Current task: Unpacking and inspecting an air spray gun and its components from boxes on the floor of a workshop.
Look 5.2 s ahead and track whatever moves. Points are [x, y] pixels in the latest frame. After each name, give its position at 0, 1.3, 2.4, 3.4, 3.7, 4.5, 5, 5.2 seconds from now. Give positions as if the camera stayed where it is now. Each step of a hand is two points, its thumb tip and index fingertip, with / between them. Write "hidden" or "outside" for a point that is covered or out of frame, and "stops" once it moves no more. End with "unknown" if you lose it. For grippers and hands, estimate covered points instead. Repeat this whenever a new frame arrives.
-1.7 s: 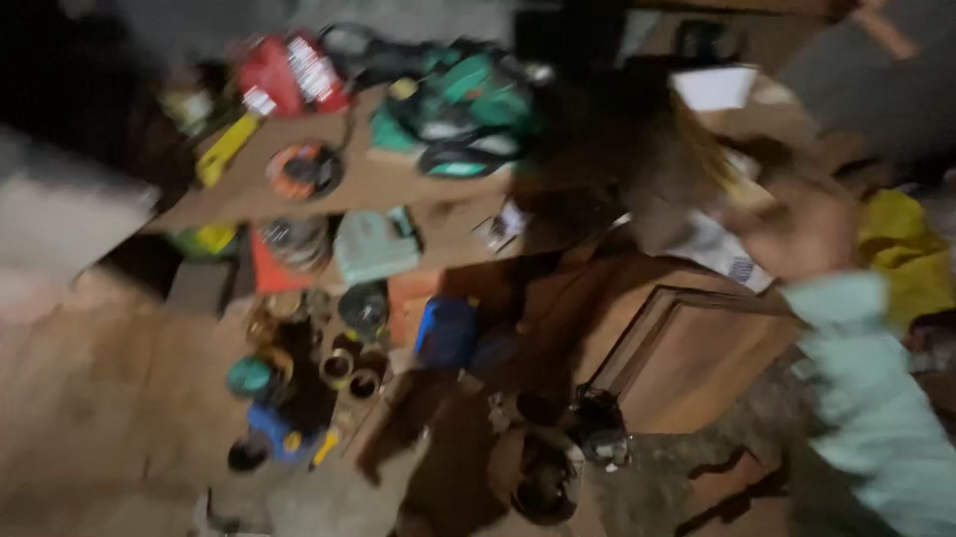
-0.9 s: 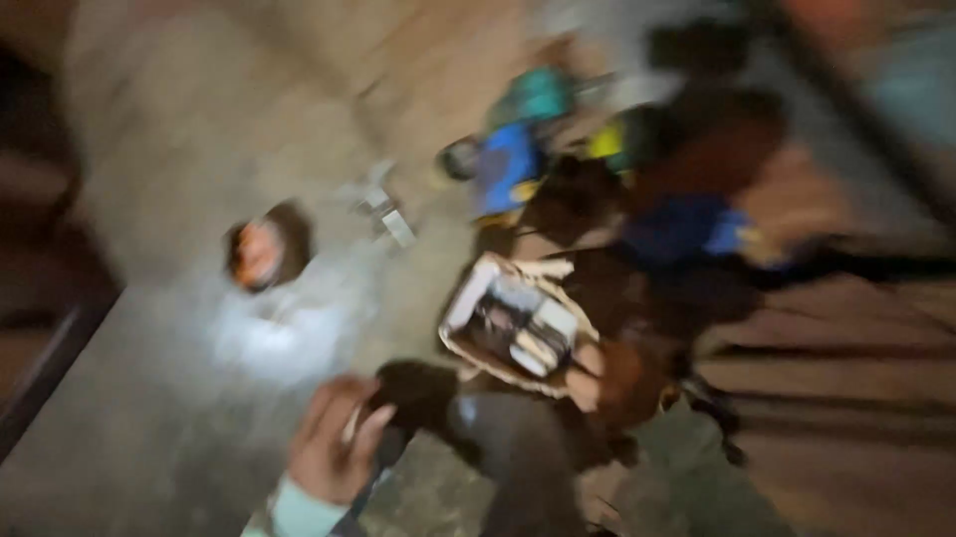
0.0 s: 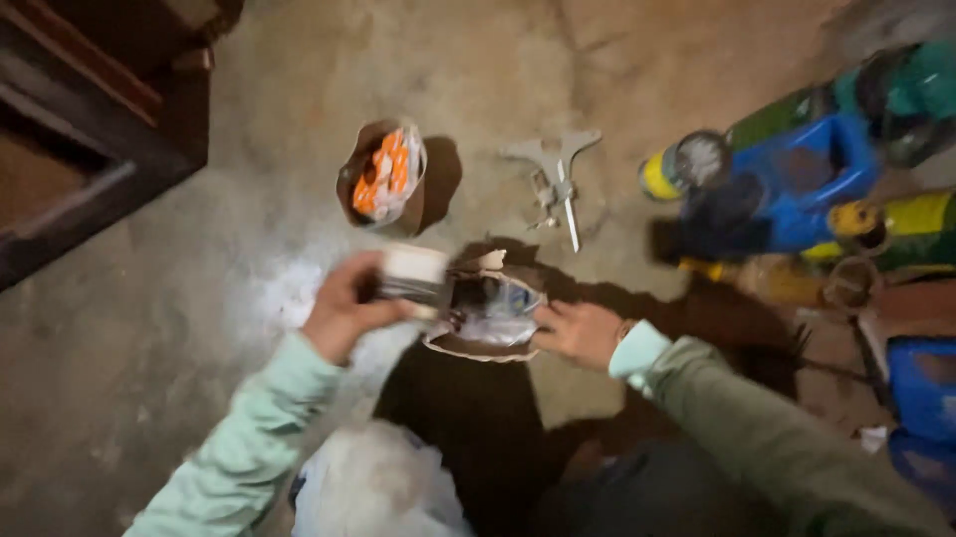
torn cardboard spray gun box: [487, 310] [498, 301] [498, 297] [506, 284] stops
small white and black block: [415, 279] [356, 314] stops
small clear plastic parts case: hidden [517, 287] [390, 276] [412, 283] [411, 279] [400, 303] stops
clear zip bag with small parts: [496, 318] [496, 318] [496, 318] [618, 250] [639, 251] [618, 271] [616, 265] [605, 266]
metal motor stator with red wires: hidden hidden [500, 281] [500, 281] [500, 281] [483, 278] [474, 276] [470, 276]
left hand: [406, 309]/[401, 268] [497, 311]/[505, 269] [393, 301]/[367, 258] [396, 315]/[376, 277] [404, 301]/[390, 266] [517, 301]/[531, 276] [494, 280]/[499, 268] [450, 277]/[466, 250]
right hand: [562, 343]/[540, 335] [558, 340]/[543, 333] [539, 318]/[528, 306] [700, 265]/[688, 256] [673, 280]/[665, 268] [628, 284]/[621, 284] [622, 273]/[625, 269] [611, 282]/[612, 273]

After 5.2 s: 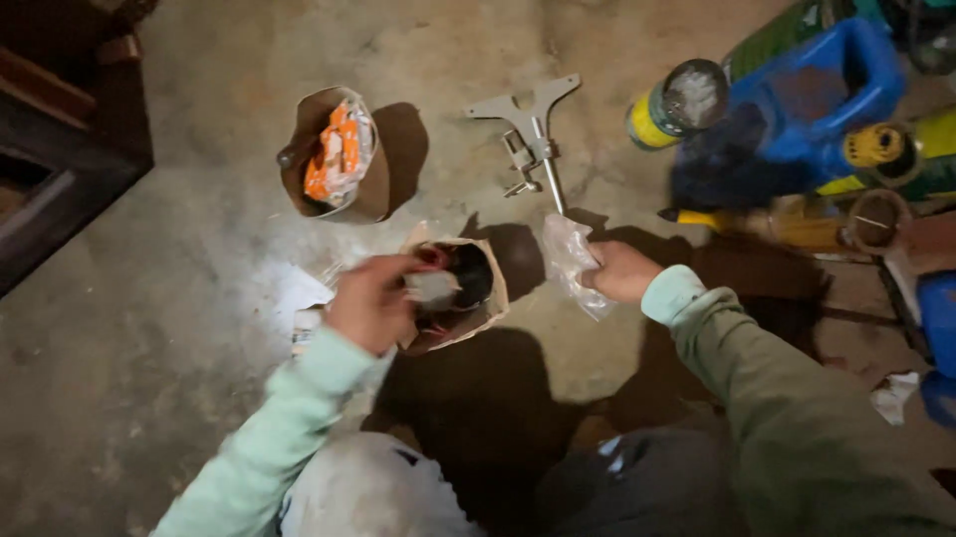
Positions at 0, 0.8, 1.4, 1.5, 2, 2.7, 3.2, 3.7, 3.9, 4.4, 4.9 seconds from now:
torn cardboard spray gun box: [460, 291] [441, 309] [441, 308] [436, 310] [435, 317] [424, 335] [422, 332] [424, 328] [427, 326] [406, 336] [430, 324]
clear zip bag with small parts: [574, 264] [538, 239] stops
metal motor stator with red wires: [433, 286] [311, 279] [323, 300] stops
flat grey metal plate: hidden [472, 287] [451, 310] [447, 314] [428, 335] [385, 416] hidden hidden hidden hidden hidden
black rectangular plastic block: hidden hidden hidden hidden hidden hidden hidden [438, 311] [380, 370] [335, 388] [288, 406]
black plastic grid piece: hidden hidden hidden hidden hidden [398, 323] [398, 323] [398, 323] [398, 323] [398, 323] [365, 381]
left hand: [403, 294]/[418, 263] [360, 306]/[362, 290] [464, 306]/[464, 301] [448, 318]/[452, 305] [403, 352]/[416, 325] [388, 408]/[389, 392] [457, 338]/[458, 334] [453, 329]/[445, 300] [375, 375]/[376, 332] [382, 388]/[380, 372] [470, 318]/[477, 299]
right hand: [581, 280]/[584, 270] [547, 310]/[509, 303] [520, 325]/[503, 316] [515, 324]/[496, 311] [510, 329]/[490, 321] [515, 333]/[503, 326] [523, 311]/[503, 303] [512, 323]/[491, 318] [506, 331]/[492, 324] [498, 305]/[475, 302] [521, 322]/[500, 315]

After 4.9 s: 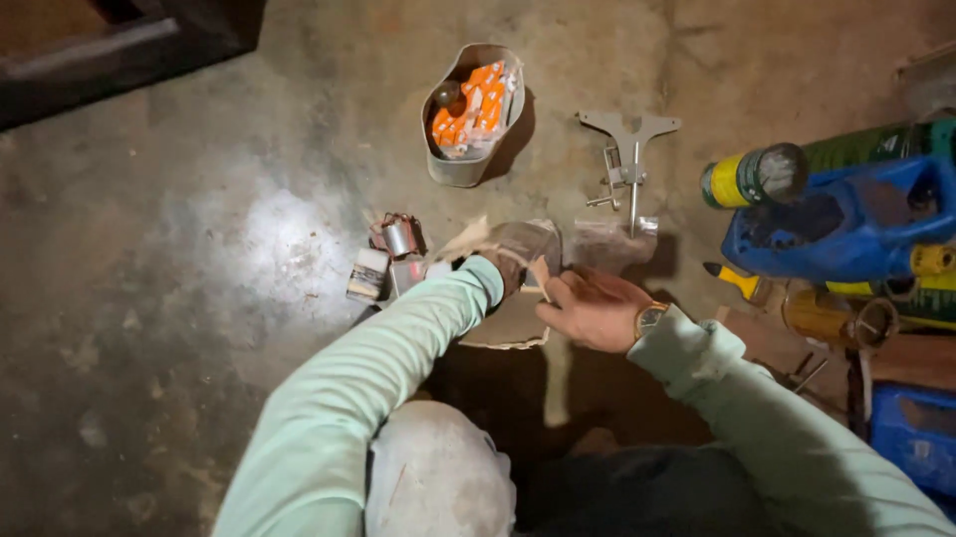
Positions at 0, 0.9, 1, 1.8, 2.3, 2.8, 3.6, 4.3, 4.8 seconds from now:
torn cardboard spray gun box: [505, 289] [479, 290] [483, 291] [527, 274] [538, 262] [522, 264] [523, 268] [541, 266] [540, 268]
small clear plastic parts case: [408, 274] [408, 274] [408, 274] [408, 274] [408, 274] [408, 274] [408, 274] [435, 266] [430, 274]
black plastic grid piece: [429, 323] [340, 382] [340, 377] [332, 369] [325, 361] stops
small round black cap: [496, 296] [496, 296] [496, 296] [422, 338] [376, 364] [435, 339] [428, 304] hidden hidden
left hand: [511, 302]/[520, 286] [343, 389]/[323, 364] [345, 385]/[327, 361] [514, 281]/[522, 270] [354, 361]/[372, 348] [420, 331]/[440, 327] [428, 308]/[406, 295] [408, 295]/[405, 267] [383, 259]/[384, 255]
right hand: [578, 315]/[561, 303] [560, 318]/[549, 308] [559, 319]/[547, 305] [573, 294]/[582, 280] [582, 277]/[606, 289] [576, 293]/[590, 283] [588, 302]/[595, 292] [610, 306]/[586, 291] [608, 304]/[582, 285]

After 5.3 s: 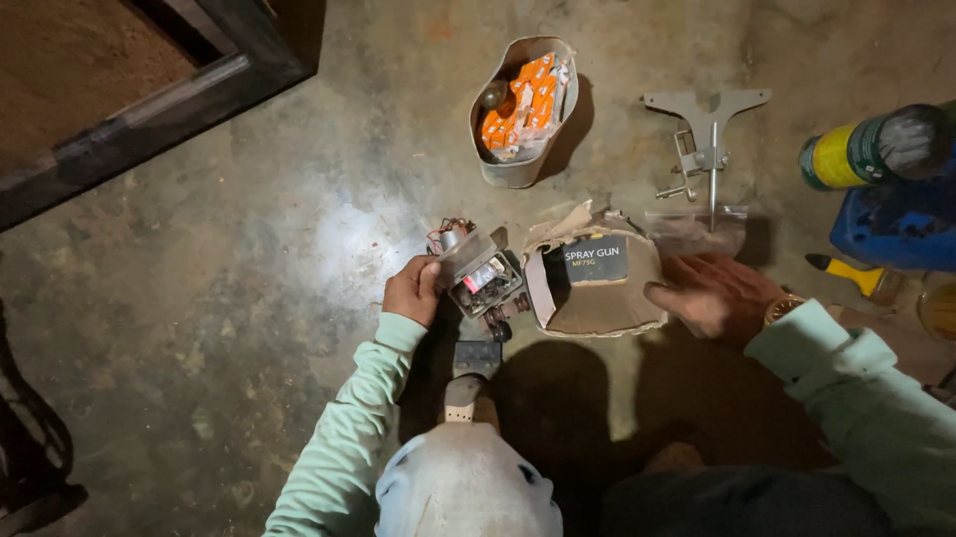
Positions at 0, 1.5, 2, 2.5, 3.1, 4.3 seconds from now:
torn cardboard spray gun box: [595, 277] [589, 274] [593, 287] [575, 270] [582, 293] [582, 293]
small white and black block: [418, 280] [418, 280] [418, 280] [418, 280] [418, 280] [604, 281]
small clear plastic parts case: [481, 279] [522, 288] [543, 279] [559, 271] hidden hidden
metal motor stator with red wires: [453, 237] [453, 237] [453, 237] [468, 225] [579, 277] [599, 314]
left hand: [435, 265]/[438, 264] [513, 327]/[480, 275] [576, 290]/[578, 274] [448, 254]/[446, 205] [557, 307]/[582, 261] [568, 316]/[595, 266]
right hand: [653, 292]/[653, 282] [669, 311]/[649, 296] [648, 327]/[625, 307] [658, 309]/[629, 276] [653, 285]/[626, 259] [721, 269]/[727, 247]

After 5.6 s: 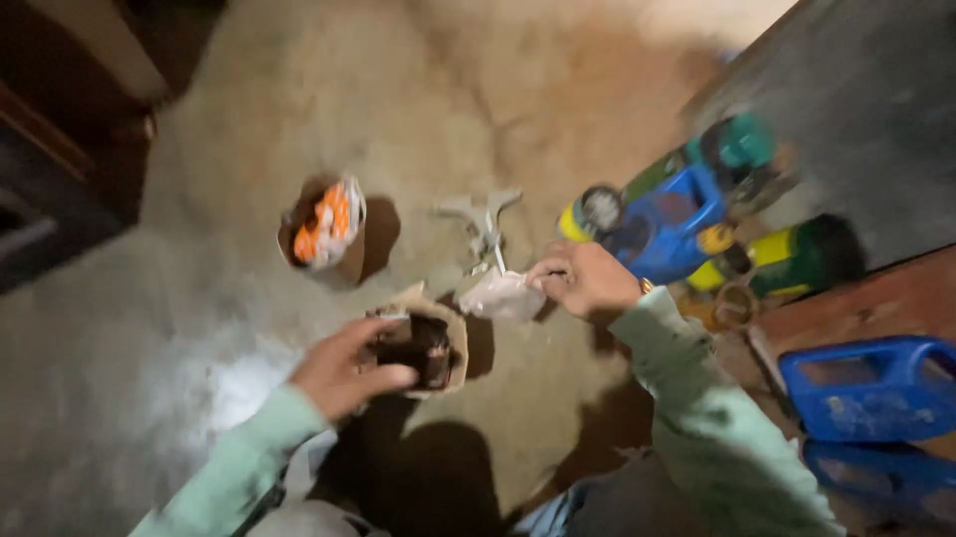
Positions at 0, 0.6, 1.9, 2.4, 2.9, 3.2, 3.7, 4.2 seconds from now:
clear zip bag with small parts: [502, 295] [510, 293] [527, 300] [547, 261] [569, 284] [574, 281] [569, 284] [565, 271]
left hand: [402, 374]/[403, 331] [464, 296]/[489, 290] [482, 320]/[505, 298] [456, 294]/[476, 278] [464, 301]/[486, 293] [478, 325]/[487, 289] [479, 321]/[488, 291] [460, 304]/[462, 275]
right hand: [539, 287]/[533, 284] [564, 314]/[548, 294] [578, 270]/[583, 258] [629, 251]/[605, 236] [659, 246]/[632, 227] [659, 246]/[635, 227] [656, 246]/[626, 225] [660, 252]/[638, 234]

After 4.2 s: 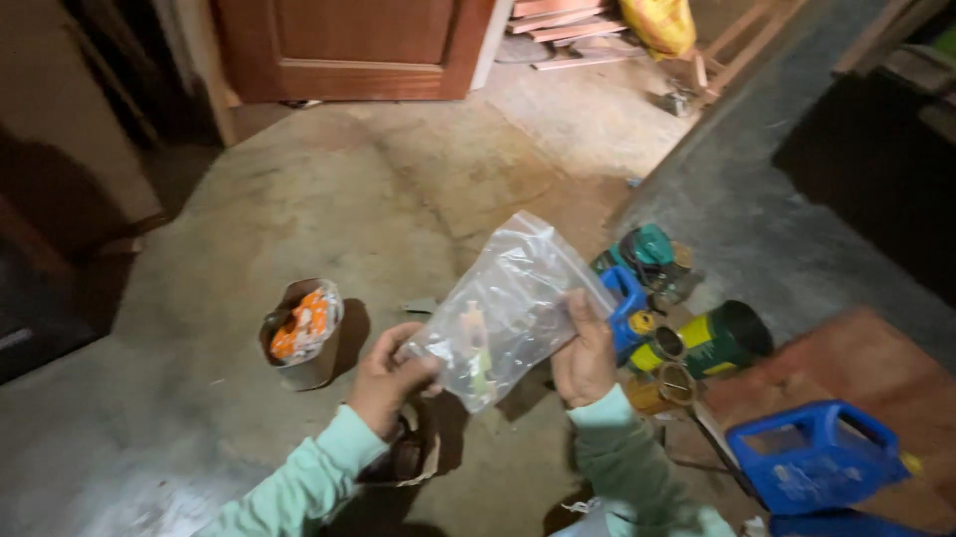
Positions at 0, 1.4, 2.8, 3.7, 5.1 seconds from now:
clear zip bag with small parts: [505, 313] [506, 314] [529, 302] [451, 369] [437, 392]
metal motor stator with red wires: hidden hidden [406, 448] hidden [362, 411]
left hand: [425, 355]/[426, 332] [437, 362]/[451, 345] [388, 352]/[390, 346] [397, 423]/[396, 398] [351, 437]/[355, 384]
right hand: [578, 296]/[561, 284] [564, 297]/[544, 282] [574, 297]/[546, 305] [475, 362]/[466, 365] [443, 380]/[438, 365]

